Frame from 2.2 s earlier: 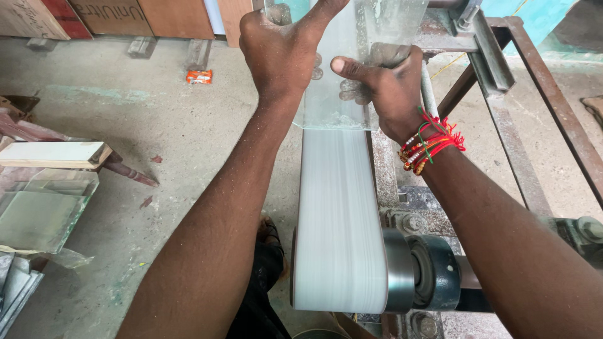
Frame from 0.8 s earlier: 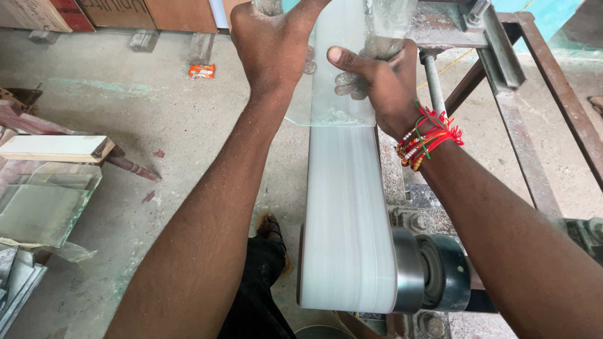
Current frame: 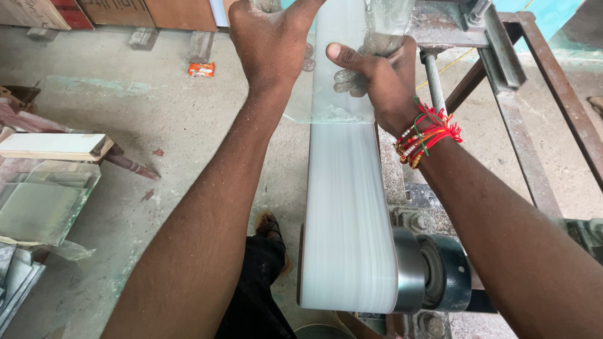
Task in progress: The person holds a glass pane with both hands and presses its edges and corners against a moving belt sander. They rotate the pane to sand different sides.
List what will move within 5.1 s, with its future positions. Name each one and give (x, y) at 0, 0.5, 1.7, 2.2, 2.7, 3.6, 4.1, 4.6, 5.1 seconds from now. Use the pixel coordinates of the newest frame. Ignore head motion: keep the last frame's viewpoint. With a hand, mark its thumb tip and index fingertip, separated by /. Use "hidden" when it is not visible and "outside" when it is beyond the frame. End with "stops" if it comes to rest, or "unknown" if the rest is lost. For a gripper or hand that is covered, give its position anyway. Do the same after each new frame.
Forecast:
left hand: outside outside outside/(298, 19) outside/(297, 27) outside/(295, 26) outside/(288, 5) outside outside outside/(283, 7)
right hand: (333, 50)/(357, 41) (330, 50)/(353, 42) (335, 49)/(346, 39) (333, 46)/(350, 42) (329, 37)/(350, 27) (330, 35)/(346, 28) (337, 41)/(366, 33) (337, 41)/(368, 36) (333, 37)/(366, 32)

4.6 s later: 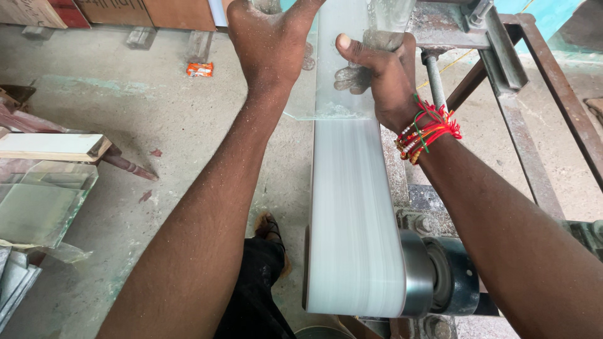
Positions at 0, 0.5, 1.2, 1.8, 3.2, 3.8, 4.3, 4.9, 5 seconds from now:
clear glass pane with cut corners: (333, 39) (332, 39) (329, 39) (347, 37) (363, 38) (375, 31) (348, 23) (299, 22) (298, 23)
left hand: outside outside/(287, 7) outside/(293, 13) outside/(306, 0) outside outside/(342, 23) outside (271, 1)/(279, 11) (272, 1)/(281, 21)
right hand: (342, 42)/(372, 37) (338, 38)/(370, 33) (340, 41)/(369, 37) (359, 36)/(384, 37) (373, 37)/(391, 41) (383, 35)/(396, 40) (365, 27)/(406, 4) (321, 45)/(373, 68) (320, 45)/(368, 64)

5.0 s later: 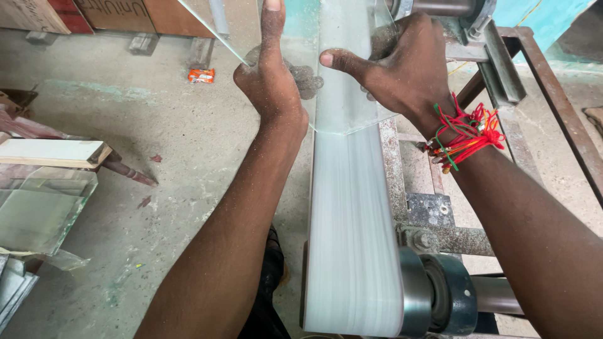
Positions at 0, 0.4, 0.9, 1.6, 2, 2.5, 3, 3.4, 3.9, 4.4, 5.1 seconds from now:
clear glass pane with cut corners: (301, 38) (299, 40) (292, 38) (287, 36) (268, 36) (234, 36) (229, 42) (222, 44) stops
left hand: (276, 17)/(285, 34) (276, 19)/(281, 28) (271, 15)/(271, 15) (270, 15)/(273, 22) (244, 17)/(260, 30) (229, 30)/(248, 41) (212, 41)/(238, 53) (208, 46)/(235, 58) (208, 50)/(230, 55) (208, 53)/(229, 58) (207, 57)/(228, 62)
right hand: (323, 59)/(370, 78) (324, 61)/(368, 64) (322, 65)/(368, 65) (323, 66)/(377, 79) (304, 69)/(366, 74) (295, 74)/(357, 74) (286, 79)/(346, 74) (282, 81)/(342, 74) (281, 82)/(341, 73) (283, 84)/(343, 72) (284, 84)/(344, 67)

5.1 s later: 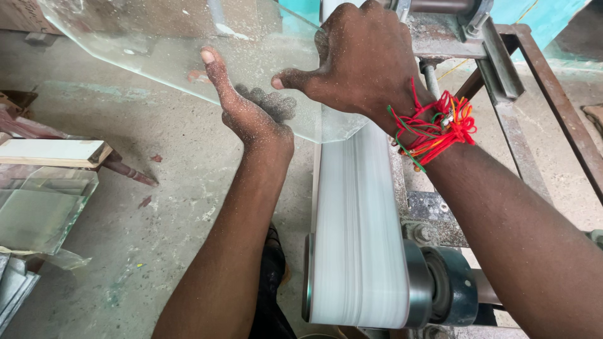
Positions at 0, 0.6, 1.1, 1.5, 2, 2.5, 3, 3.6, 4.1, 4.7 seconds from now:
clear glass pane with cut corners: (223, 49) (227, 53) (229, 53) (230, 52) (229, 54) (229, 56) (229, 56) (232, 54) (231, 57) (231, 59)
left hand: (206, 59)/(227, 64) (211, 63)/(233, 71) (210, 61)/(231, 67) (214, 61)/(240, 70) (213, 63)/(239, 76) (212, 64)/(235, 70) (213, 66)/(234, 68) (217, 65)/(243, 71) (212, 65)/(238, 70) (215, 68)/(238, 73)
right hand: (283, 85)/(342, 68) (283, 89)/(339, 62) (283, 87)/(338, 63) (285, 86)/(338, 62) (286, 87)/(339, 59) (286, 87)/(328, 45) (285, 88)/(329, 40) (286, 88)/(325, 29) stops

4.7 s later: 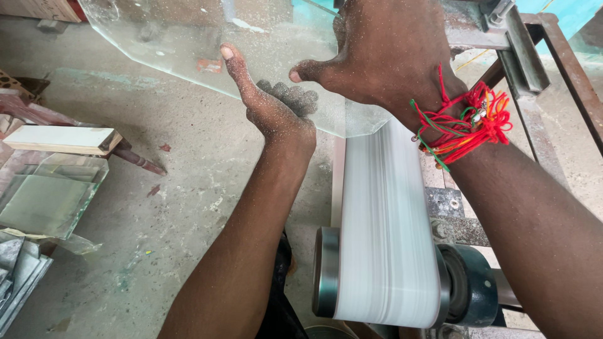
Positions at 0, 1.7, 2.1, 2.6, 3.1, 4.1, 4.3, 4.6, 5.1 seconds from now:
clear glass pane with cut corners: (242, 46) (258, 41) (256, 40) (266, 34) (266, 33) (267, 33) (266, 32) (267, 33) (273, 33)
left hand: (226, 56)/(248, 61) (237, 39)/(274, 56) (236, 39)/(267, 47) (242, 25)/(260, 29) (243, 22)/(263, 28) (244, 23)/(267, 33) (243, 23)/(266, 34) (243, 23)/(264, 35) (248, 21)/(271, 32)
right hand: (299, 78)/(338, 17) (305, 71)/(350, 17) (307, 72)/(354, 31) (314, 69)/(374, 41) (315, 68)/(373, 35) (318, 70)/(369, 30) (314, 68)/(364, 19) (315, 68)/(368, 28) (317, 68)/(377, 44)

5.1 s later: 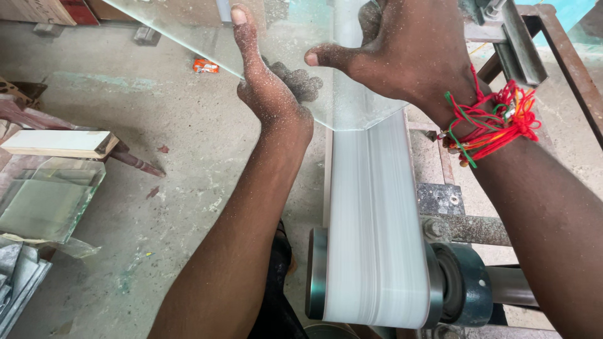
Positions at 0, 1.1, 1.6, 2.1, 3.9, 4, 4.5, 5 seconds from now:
clear glass pane with cut corners: (266, 27) (293, 22) (300, 20) (317, 18) (354, 15) (350, 18) (354, 22) (355, 26)
left hand: (240, 16)/(265, 27) (261, 6)/(273, 14) (265, 1)/(279, 10) outside/(286, 20) outside outside outside outside
right hand: (311, 63)/(373, 37) (327, 52)/(387, 42) (333, 50)/(392, 43) (355, 49)/outside (386, 37)/outside (382, 48)/(412, 4) (367, 57)/outside (369, 56)/outside

